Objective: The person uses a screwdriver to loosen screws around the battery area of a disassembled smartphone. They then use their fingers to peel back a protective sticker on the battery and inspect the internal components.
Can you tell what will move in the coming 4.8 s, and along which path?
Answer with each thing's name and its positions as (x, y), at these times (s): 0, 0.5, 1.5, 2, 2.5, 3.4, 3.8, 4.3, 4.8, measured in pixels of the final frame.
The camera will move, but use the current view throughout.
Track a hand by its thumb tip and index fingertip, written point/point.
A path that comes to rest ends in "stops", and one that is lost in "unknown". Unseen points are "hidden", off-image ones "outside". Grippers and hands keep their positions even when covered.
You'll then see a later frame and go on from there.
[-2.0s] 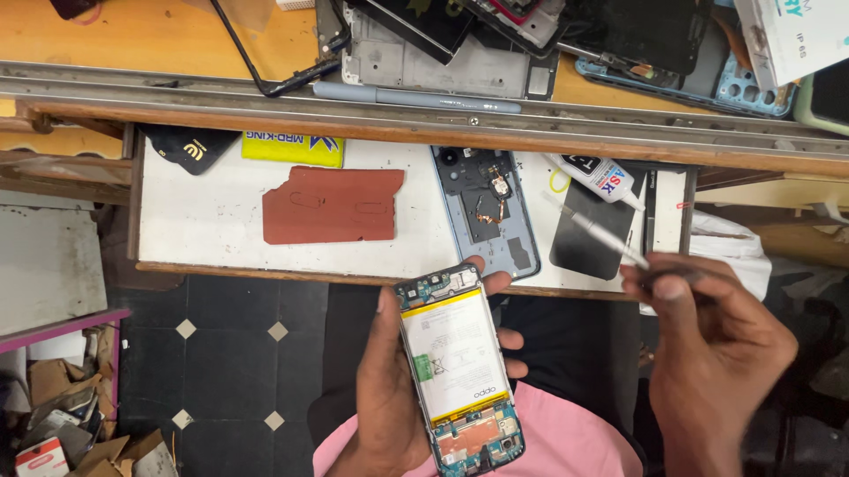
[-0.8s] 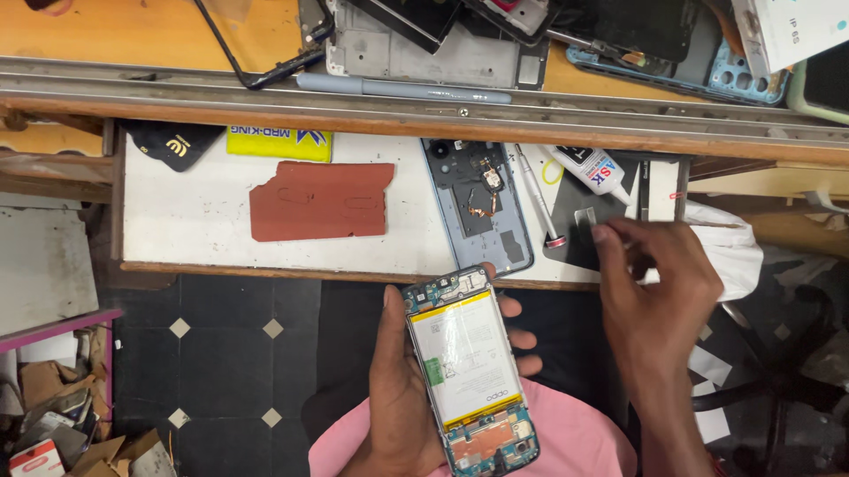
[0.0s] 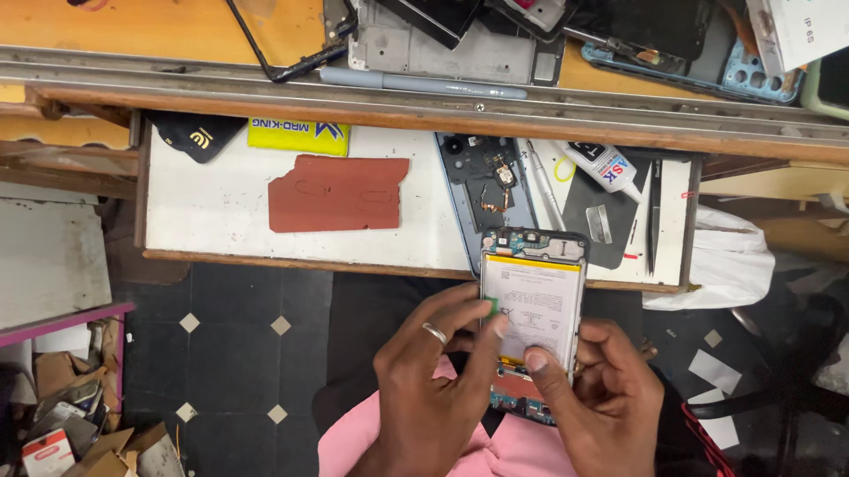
opened smartphone with exposed battery: (531, 325) (523, 326) hidden hidden (551, 259) (581, 285) (577, 295) (563, 376) (576, 319)
left hand: (501, 324)/(483, 299) (485, 316)/(472, 290) unknown

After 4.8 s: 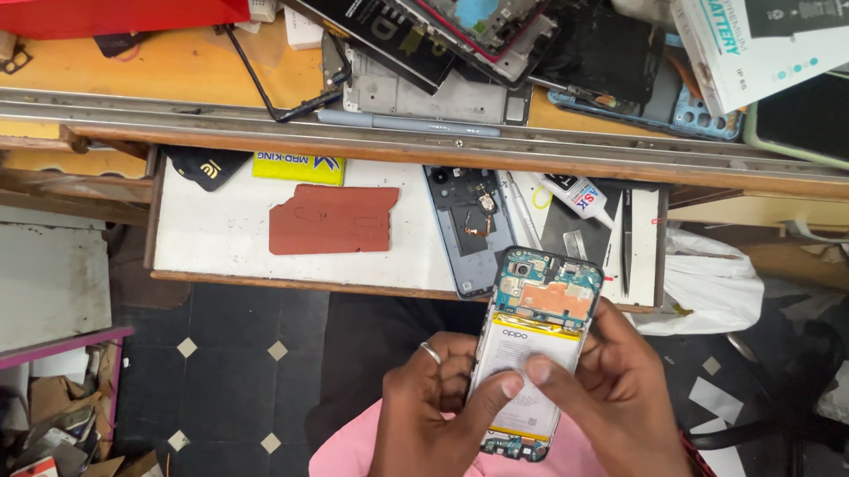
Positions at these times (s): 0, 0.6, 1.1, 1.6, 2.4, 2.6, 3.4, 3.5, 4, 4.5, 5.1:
opened smartphone with exposed battery: (532, 355) (534, 368) (535, 371) (533, 376) (532, 375) (523, 365) (458, 334) (461, 332) (497, 343) (495, 339) (490, 338)
small metal razor blade: (574, 245) (574, 245) (574, 245) (574, 245) (574, 245) (574, 245) (515, 293) (507, 298) (471, 327) stops
left hand: (509, 382)/(495, 358) (483, 341)/(472, 318) (477, 346)/(469, 320) (473, 347)/(465, 321) (467, 346)/(466, 325) (471, 371)/(470, 335) (435, 343)/(430, 313) (439, 344)/(431, 312) (478, 366)/(464, 321) stops
right hand: (542, 370)/(548, 307) (521, 392)/(556, 337) (523, 391)/(562, 346) (518, 398)/(557, 348) (513, 397)/(554, 344) (511, 387)/(545, 321) (567, 265)/(580, 236) (568, 262)/(581, 239) (494, 346)/(500, 312) stops

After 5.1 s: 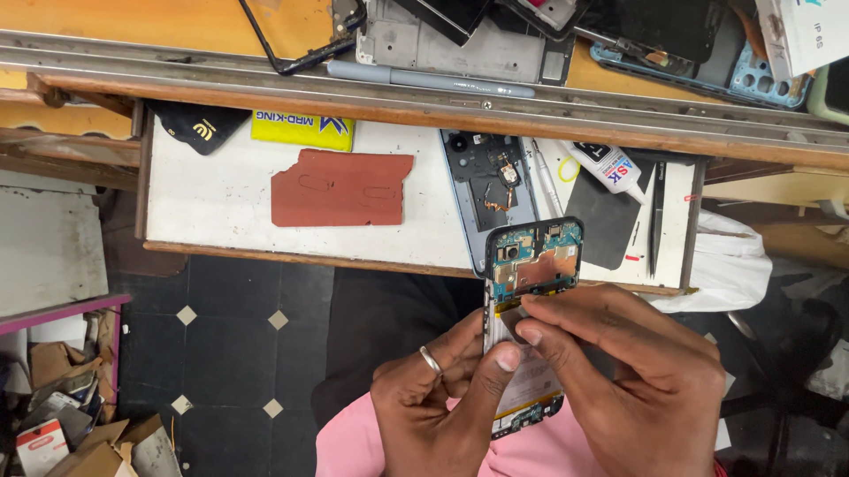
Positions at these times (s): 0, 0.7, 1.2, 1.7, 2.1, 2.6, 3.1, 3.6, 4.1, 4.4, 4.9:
opened smartphone with exposed battery: (528, 326) (528, 321) (527, 319) (532, 316) (533, 314) (517, 322) (544, 331) (556, 350) (535, 352) (556, 327) (552, 322)
small metal razor blade: (515, 322) (516, 318) (515, 315) (510, 320) (507, 322) (644, 240) (615, 237) stops
left hand: (509, 354)/(493, 305) (511, 349)/(496, 301) (507, 348)/(492, 301) (509, 347)/(497, 300) (508, 345)/(499, 301) (485, 333)/(481, 293) (506, 340)/(496, 304) (499, 328)/(492, 312) (490, 322)/(478, 314) (485, 332)/(482, 323) (509, 307)/(498, 289)
right hand: (531, 332)/(538, 296) (533, 325)/(534, 293) (529, 323)/(530, 290) (530, 329)/(537, 297) (531, 336)/(531, 308) (644, 236)/(653, 220) (585, 316)/(598, 270) (531, 357)/(560, 334) (525, 351)/(548, 331) (544, 350)/(558, 305) (533, 341)/(561, 313)

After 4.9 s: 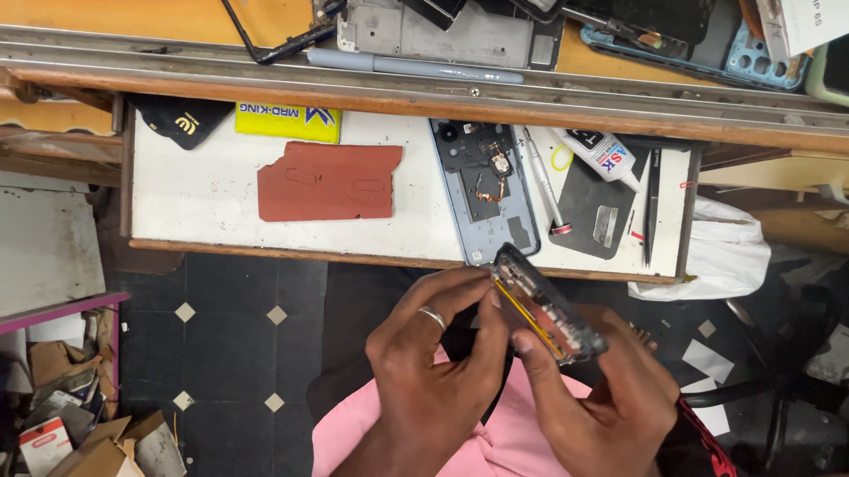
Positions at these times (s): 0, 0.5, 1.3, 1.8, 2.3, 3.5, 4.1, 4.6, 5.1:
opened smartphone with exposed battery: (541, 311) (550, 313) (551, 314) (555, 306) (571, 316) (581, 294) (607, 315) (600, 341) (513, 325)
left hand: (498, 298)/(487, 280) (486, 304)/(479, 290) (490, 303)/(478, 298) (494, 312)/(484, 296) (495, 325)/(492, 313) (501, 325)/(493, 310) (510, 343)/(512, 332) (522, 339)/(518, 316) (454, 320)/(434, 302)
right hand: (523, 332)/(551, 303) (542, 338)/(560, 290) (543, 341)/(559, 298) (540, 330)/(560, 286) (574, 327)/(581, 284) (576, 307)/(592, 269) (620, 318)/(620, 276) (620, 343)/(622, 303) (580, 351)/(575, 289)

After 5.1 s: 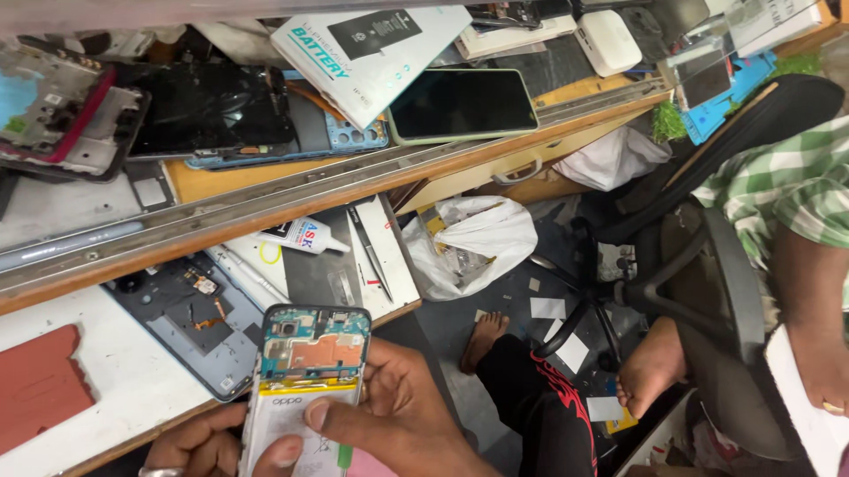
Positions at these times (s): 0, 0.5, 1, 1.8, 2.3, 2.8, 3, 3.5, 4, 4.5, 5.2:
opened smartphone with exposed battery: (308, 404) (270, 377) (351, 370) (299, 358) (267, 379) (229, 403) (212, 414) (255, 409) (244, 403) (256, 415) (292, 422)
left hand: (274, 424)/(249, 417) (262, 376)/(264, 366) (209, 382)/(223, 338) (271, 362)/(273, 307) (349, 357)/(334, 328) (274, 355)/(274, 327) (234, 377)/(267, 367) (155, 343)/(241, 341) (75, 388)/(251, 323) (123, 404)/(278, 323) (125, 380)/(253, 330)
right hand: (312, 417)/(299, 358) (302, 424)/(308, 365) (355, 376)/(347, 361) (327, 395)/(306, 318) (320, 383)/(314, 329) unknown

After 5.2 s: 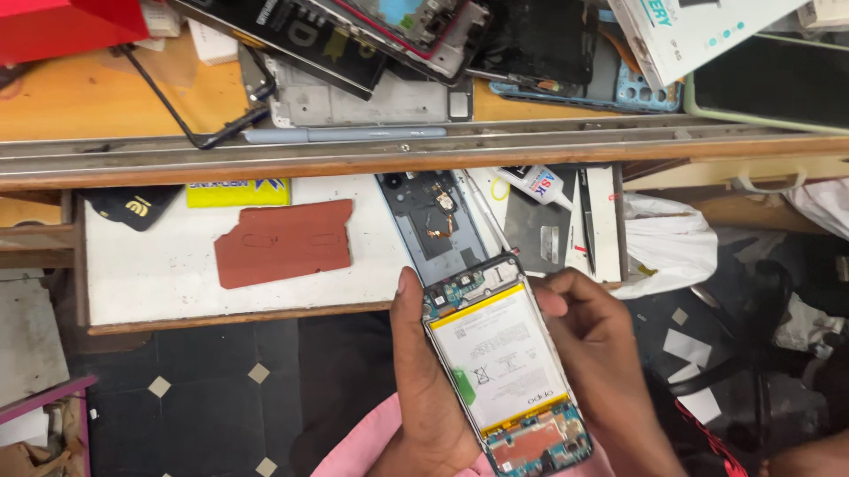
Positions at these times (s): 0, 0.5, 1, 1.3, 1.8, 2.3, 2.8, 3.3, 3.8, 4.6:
opened smartphone with exposed battery: (504, 368) (493, 340) (489, 353) (490, 352) (482, 339) (472, 344) (478, 354) (475, 354) (535, 337) (551, 331)
left hand: (401, 276)/(516, 274) (396, 269)/(523, 265) (383, 271)/(538, 251) (387, 266)/(525, 250) (415, 272)/(504, 252) (410, 282)/(491, 258) (479, 322)/(500, 267) (464, 311)/(503, 264) (524, 343)/(497, 289) (496, 332)/(492, 328)
right hand: (538, 317)/(542, 316) (538, 330)/(534, 313) (538, 329)/(529, 328) (536, 328)/(539, 321) (481, 371)/(487, 356) (478, 373)/(478, 363) (492, 360)/(486, 358) (483, 358)/(526, 305) (522, 330)/(525, 296) (524, 334)/(549, 303)

